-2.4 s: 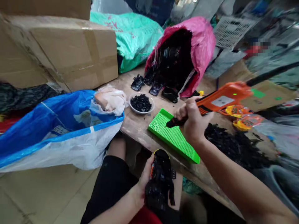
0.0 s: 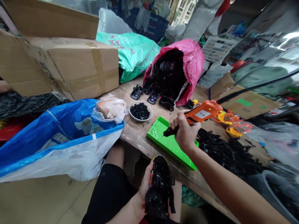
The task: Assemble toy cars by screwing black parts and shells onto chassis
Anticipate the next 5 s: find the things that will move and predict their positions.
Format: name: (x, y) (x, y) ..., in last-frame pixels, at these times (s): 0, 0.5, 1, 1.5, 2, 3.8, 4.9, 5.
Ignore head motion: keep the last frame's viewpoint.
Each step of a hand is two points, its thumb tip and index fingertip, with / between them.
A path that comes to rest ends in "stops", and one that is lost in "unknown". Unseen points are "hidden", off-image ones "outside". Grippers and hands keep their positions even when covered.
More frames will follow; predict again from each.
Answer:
orange electric screwdriver: (195, 116) (180, 108) (177, 109) (176, 109) (199, 111) (188, 159) (179, 110) (179, 110)
left hand: (155, 160)/(171, 170) (155, 160)/(171, 170) (155, 160)/(172, 170) (154, 159)/(171, 170) (155, 160)/(171, 171) (156, 159)/(170, 163) (155, 159)/(170, 168) (155, 159)/(171, 168)
right hand: (177, 111)/(182, 115) (167, 104)/(170, 107) (166, 105)/(169, 107) (164, 105)/(167, 108) (179, 107)/(183, 112) (164, 156)/(169, 156) (167, 106)/(170, 109) (167, 107)/(170, 109)

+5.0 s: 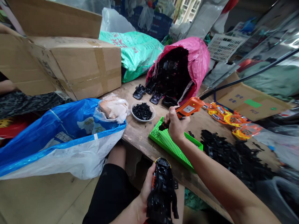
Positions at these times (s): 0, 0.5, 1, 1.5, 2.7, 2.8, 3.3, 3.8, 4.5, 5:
orange electric screwdriver: (183, 111) (184, 111) (220, 135) (221, 182) (205, 179) (204, 178) (259, 148) (252, 124) (237, 114) (219, 97)
toy car with black chassis and yellow shell: (162, 190) (162, 189) (163, 190) (164, 190) (164, 190) (164, 190) (159, 194) (156, 194) (151, 194) (145, 188)
left hand: (157, 161)/(173, 171) (157, 161)/(173, 173) (156, 163)/(173, 176) (156, 162)/(172, 172) (158, 163)/(173, 167) (157, 163)/(173, 169) (152, 166)/(169, 178) unknown
right hand: (170, 107)/(173, 110) (170, 107)/(173, 110) (191, 122)/(198, 129) (189, 161)/(192, 166) unknown

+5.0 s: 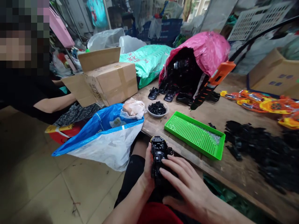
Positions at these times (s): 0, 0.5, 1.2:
toy car with black chassis and yellow shell: (161, 159) (173, 147) hidden
left hand: (151, 142)/(168, 146) (153, 145)/(165, 145) (151, 150)/(160, 152)
right hand: (165, 195)/(160, 171) (183, 160)/(184, 148) unknown

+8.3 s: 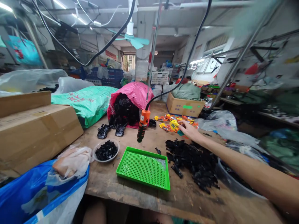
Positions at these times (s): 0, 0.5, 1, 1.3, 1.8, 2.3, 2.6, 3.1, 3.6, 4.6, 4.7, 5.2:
yellow and orange car shell: (177, 127) (185, 194) (189, 198) outside outside outside outside outside outside outside outside outside
right hand: (178, 127)/(176, 126) (183, 196)/(186, 189) (188, 204)/(187, 191) outside/(180, 215) outside/(158, 222) outside outside outside outside outside outside outside

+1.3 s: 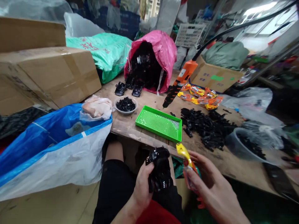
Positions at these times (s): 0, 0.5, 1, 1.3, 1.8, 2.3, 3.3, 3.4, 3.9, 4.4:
black toy car chassis: (160, 169) (160, 172) (168, 171) (170, 174) (171, 181) (158, 175) (147, 170) (154, 163) (168, 177) (171, 176)
yellow and orange car shell: (190, 169) (168, 163) (176, 164) (178, 165) (180, 170) (166, 170) (144, 161) (150, 157) (168, 183) (172, 182)
left hand: (152, 163)/(159, 159) (156, 167)/(160, 157) (177, 186)/(162, 164) (173, 183)/(165, 169) (171, 190)/(167, 175) (163, 176)/(158, 166) (146, 171)/(147, 161) (147, 174)/(146, 165) (170, 191)/(163, 167) (167, 187)/(165, 166)
right hand: (187, 168)/(187, 153) (166, 172)/(170, 153) (176, 173)/(170, 161) (174, 166)/(170, 162) (171, 164)/(169, 163) (172, 169)/(167, 164) (164, 160)/(153, 161) (172, 154)/(161, 153) (172, 179)/(168, 176) (177, 180)/(170, 173)

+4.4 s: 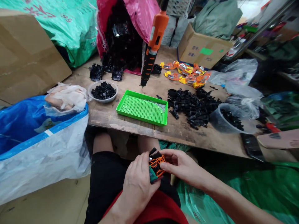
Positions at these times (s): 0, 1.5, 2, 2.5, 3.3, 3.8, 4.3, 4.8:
black toy car chassis: (154, 162) hidden hidden (158, 159) (156, 157) (156, 156) (156, 156) (155, 158)
yellow and orange car shell: (156, 167) hidden hidden (158, 163) (155, 159) (155, 159) (157, 160) (155, 162)
small black plastic part: hidden hidden hidden hidden (182, 128) (168, 146) (160, 146) (157, 149)
right hand: (158, 166)/(153, 159) (207, 87)/(206, 85) (211, 92)/(211, 91) (199, 112)/(195, 111) (184, 131)/(183, 128) (169, 149)/(169, 147) (160, 152)/(161, 150) (157, 154)/(161, 149)

